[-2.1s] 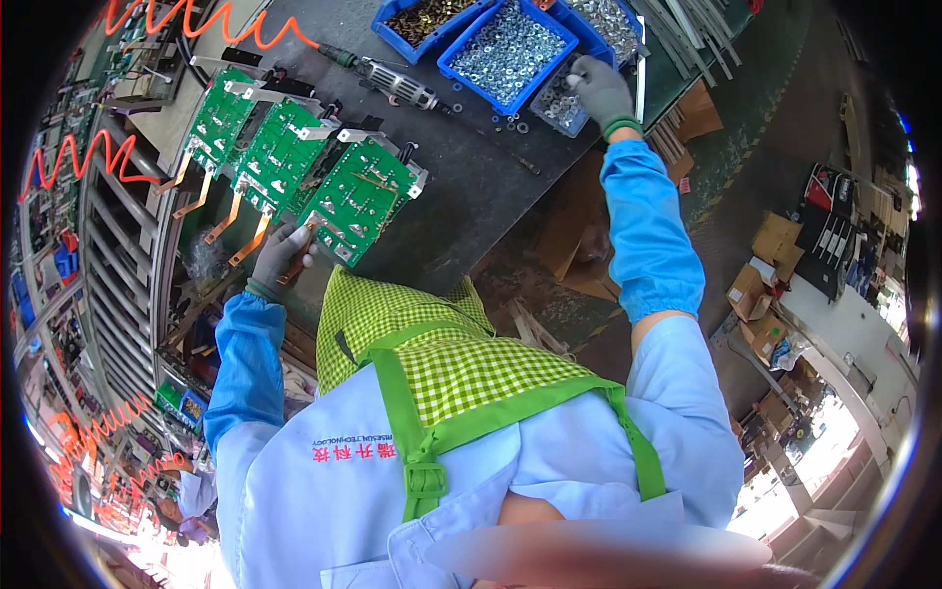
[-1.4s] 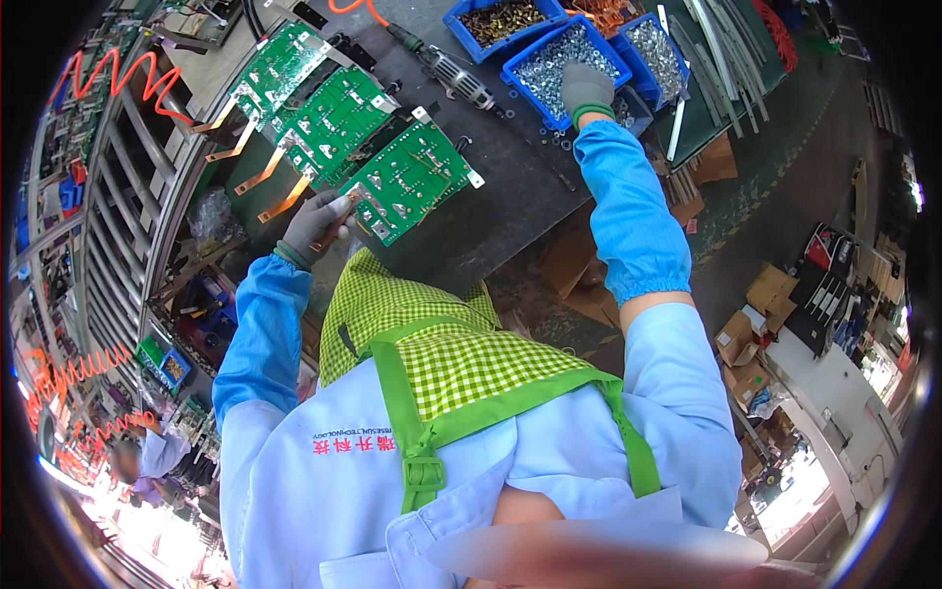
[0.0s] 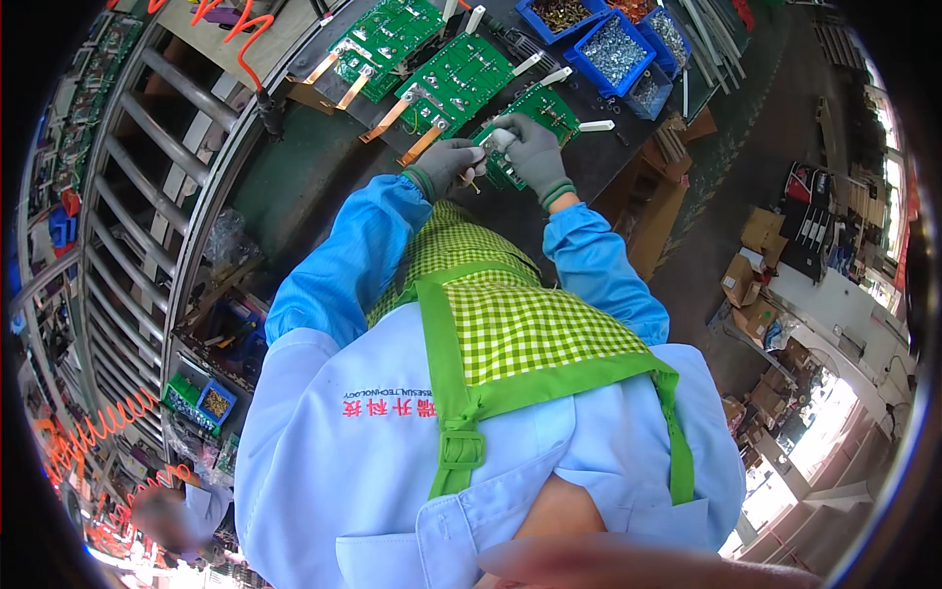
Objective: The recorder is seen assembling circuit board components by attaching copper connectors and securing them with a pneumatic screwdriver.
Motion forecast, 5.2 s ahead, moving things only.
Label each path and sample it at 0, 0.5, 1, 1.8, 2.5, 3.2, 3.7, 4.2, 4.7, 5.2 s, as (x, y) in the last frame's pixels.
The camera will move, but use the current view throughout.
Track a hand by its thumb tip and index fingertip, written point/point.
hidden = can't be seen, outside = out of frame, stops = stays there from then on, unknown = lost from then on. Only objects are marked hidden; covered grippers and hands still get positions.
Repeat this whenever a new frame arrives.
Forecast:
copper connector strip: hidden hidden hidden hidden hidden hidden (551, 183) (541, 199) (526, 194) (510, 194)
green circuit board: (539, 121) (540, 122) (541, 122) (543, 121) (540, 121) (525, 136) (529, 135) stops
left hand: (482, 150)/(484, 156) (481, 149)/(485, 154) (481, 154)/(486, 155) (482, 157)/(490, 153) (481, 156)/(489, 152) (440, 180)/(449, 176) (507, 191)/(512, 187) (500, 175)/(508, 179) (501, 177)/(511, 182) (513, 180)/(517, 184)
right hand: (499, 137)/(499, 129) (493, 155)/(491, 147) (495, 151)/(493, 141) (486, 148)/(496, 140) (487, 154)/(498, 136) (555, 124)/(562, 112) (575, 165)/(585, 163) (560, 212)/(567, 204) (541, 215)/(547, 205) (501, 229)/(503, 209)

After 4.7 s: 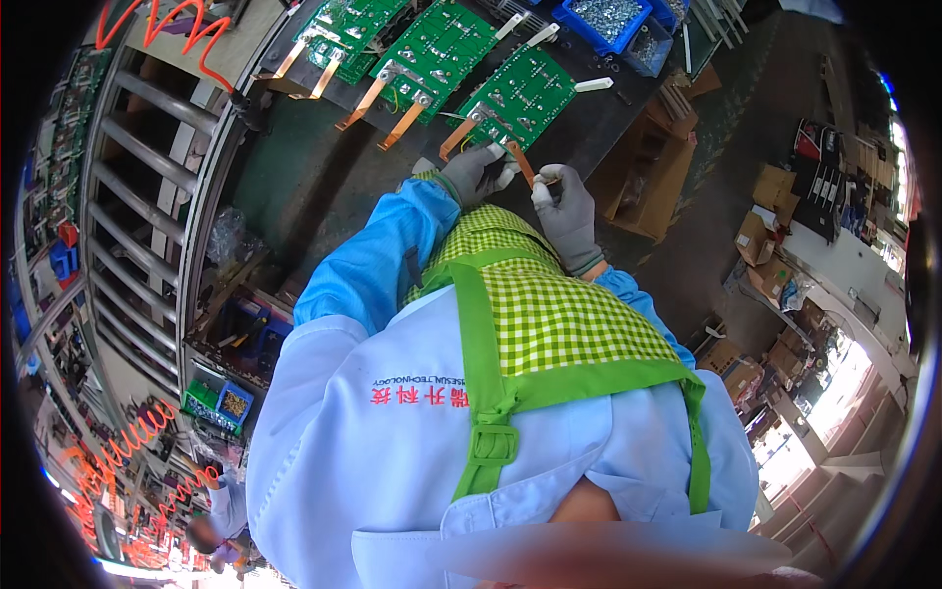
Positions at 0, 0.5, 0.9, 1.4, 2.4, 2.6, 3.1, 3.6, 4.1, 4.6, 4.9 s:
copper connector strip: (523, 163) (507, 164) (490, 177) (485, 170) (494, 165) (503, 160) (500, 156) (501, 160) (502, 171) stops
left hand: (496, 147)/(507, 151) (509, 149)/(514, 153) (494, 155)/(496, 163) (477, 167)/(481, 171) (488, 167)/(491, 170) (497, 161)/(499, 167) (498, 157)/(500, 161) (498, 153)/(502, 157) stops
right hand: (541, 185)/(546, 174) (499, 202)/(499, 182) (641, 103)/(645, 96) (632, 48)/(628, 47) (604, 16)/(599, 15) (605, 19)/(602, 20) (620, 20)/(616, 10) (563, 133)/(561, 118) (519, 139)/(516, 129) (516, 146)/(512, 135) (515, 151)/(511, 141)

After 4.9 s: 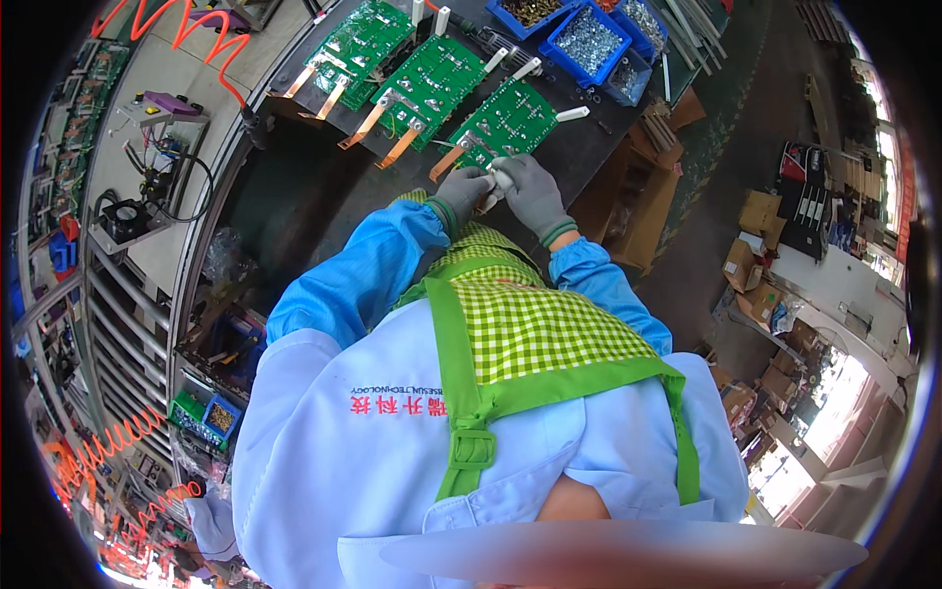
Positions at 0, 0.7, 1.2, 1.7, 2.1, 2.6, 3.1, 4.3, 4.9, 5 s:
pneumatic screwdriver: (508, 47) (508, 47) (508, 47) (508, 47) (508, 47) (509, 52) (541, 24) (523, 67) hidden hidden
small metal wrench: hidden hidden hidden hidden (489, 25) (489, 25) (489, 25) hidden hidden (229, 118)
left hand: (493, 178)/(496, 180) (492, 186)/(499, 183) (482, 186)/(490, 181) (480, 185)/(485, 182) (443, 201)/(443, 198) (362, 8)/outside (462, 32)/(468, 34) outside (225, 105)/(245, 97) (235, 120)/(250, 116)
right hand: (502, 178)/(499, 168) (498, 173)/(504, 163) (495, 177)/(506, 170) (497, 185)/(503, 184) (599, 160)/(603, 161) (543, 83)/(542, 53) (558, 52)/(562, 11) (518, 126)/(544, 98) unknown

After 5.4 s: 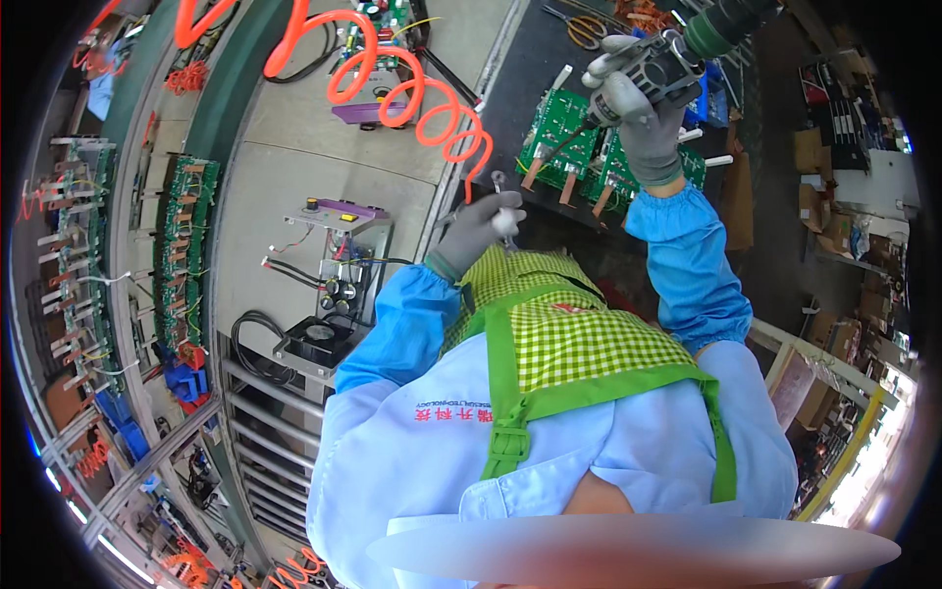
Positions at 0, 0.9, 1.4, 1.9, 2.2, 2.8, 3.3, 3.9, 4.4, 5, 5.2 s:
pneumatic screwdriver: (655, 71) (654, 94) (652, 97) (648, 100) (647, 91) (641, 82) (711, 112) (694, 116) stops
small metal wrench: (503, 211) (515, 195) (515, 195) (520, 195) (521, 195) (517, 192) (514, 210) (557, 216) stops
left hand: (506, 216)/(510, 192) (523, 168)/(534, 167) (528, 173)/(535, 167) (528, 163)/(540, 166) (532, 164)/(541, 165) (532, 165)/(540, 166) (523, 194)/(530, 188) (556, 181)/(567, 180) (562, 182)/(572, 181) stops
right hand: (628, 89)/(620, 44) (621, 99)/(618, 65) (616, 102)/(617, 68) (612, 106)/(619, 66) (623, 100)/(612, 62) (618, 93)/(607, 63) (692, 104)/(684, 69) (674, 116)/(667, 83) (667, 116)/(658, 89) (663, 113)/(658, 86) (671, 115)/(666, 85)

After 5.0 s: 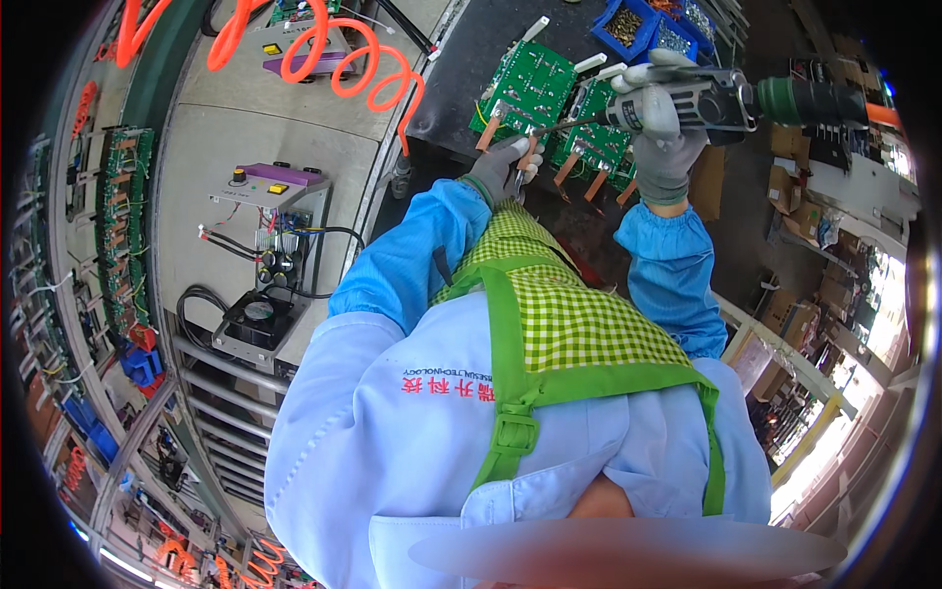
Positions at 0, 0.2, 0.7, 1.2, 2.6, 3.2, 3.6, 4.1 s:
pneumatic screwdriver: (695, 106) (700, 107) (760, 168) (740, 165) (744, 160) (734, 195) (752, 178) (727, 213)
small metal wrench: (520, 178) (519, 177) (540, 190) (546, 191) (546, 189) (551, 188) stops
left hand: (523, 140)/(537, 143) (521, 143)/(537, 148) (549, 164)/(554, 157) (556, 159)/(560, 154) (558, 156)/(568, 157) (560, 157)/(570, 158) stops
right hand: (663, 94)/(660, 59) (672, 98)/(670, 61) (747, 151)/(751, 117) (713, 154)/(718, 113) (721, 157)/(717, 112) (701, 179)/(711, 140) (737, 160)/(751, 134) (714, 193)/(734, 156)

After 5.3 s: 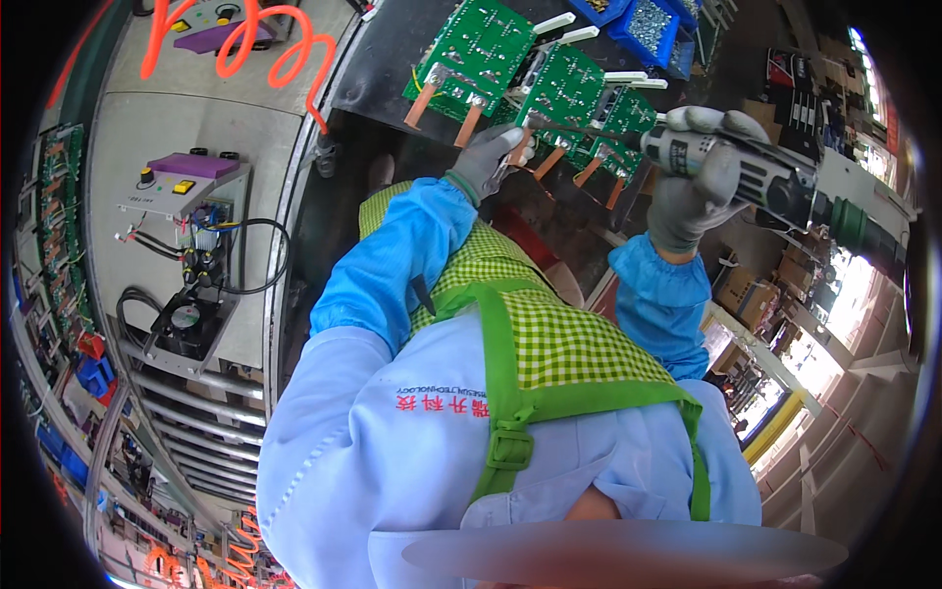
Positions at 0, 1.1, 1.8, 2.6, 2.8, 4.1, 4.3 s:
pneumatic screwdriver: (743, 174) (771, 176) (742, 189) (742, 177) (746, 147) (817, 120) (814, 96)
right hand: (726, 154)/(735, 115) (768, 155)/(780, 117) (736, 176)/(753, 124) (723, 163)/(740, 128) (732, 130)/(740, 100) (817, 100)/(814, 75) (784, 74)/(792, 62)

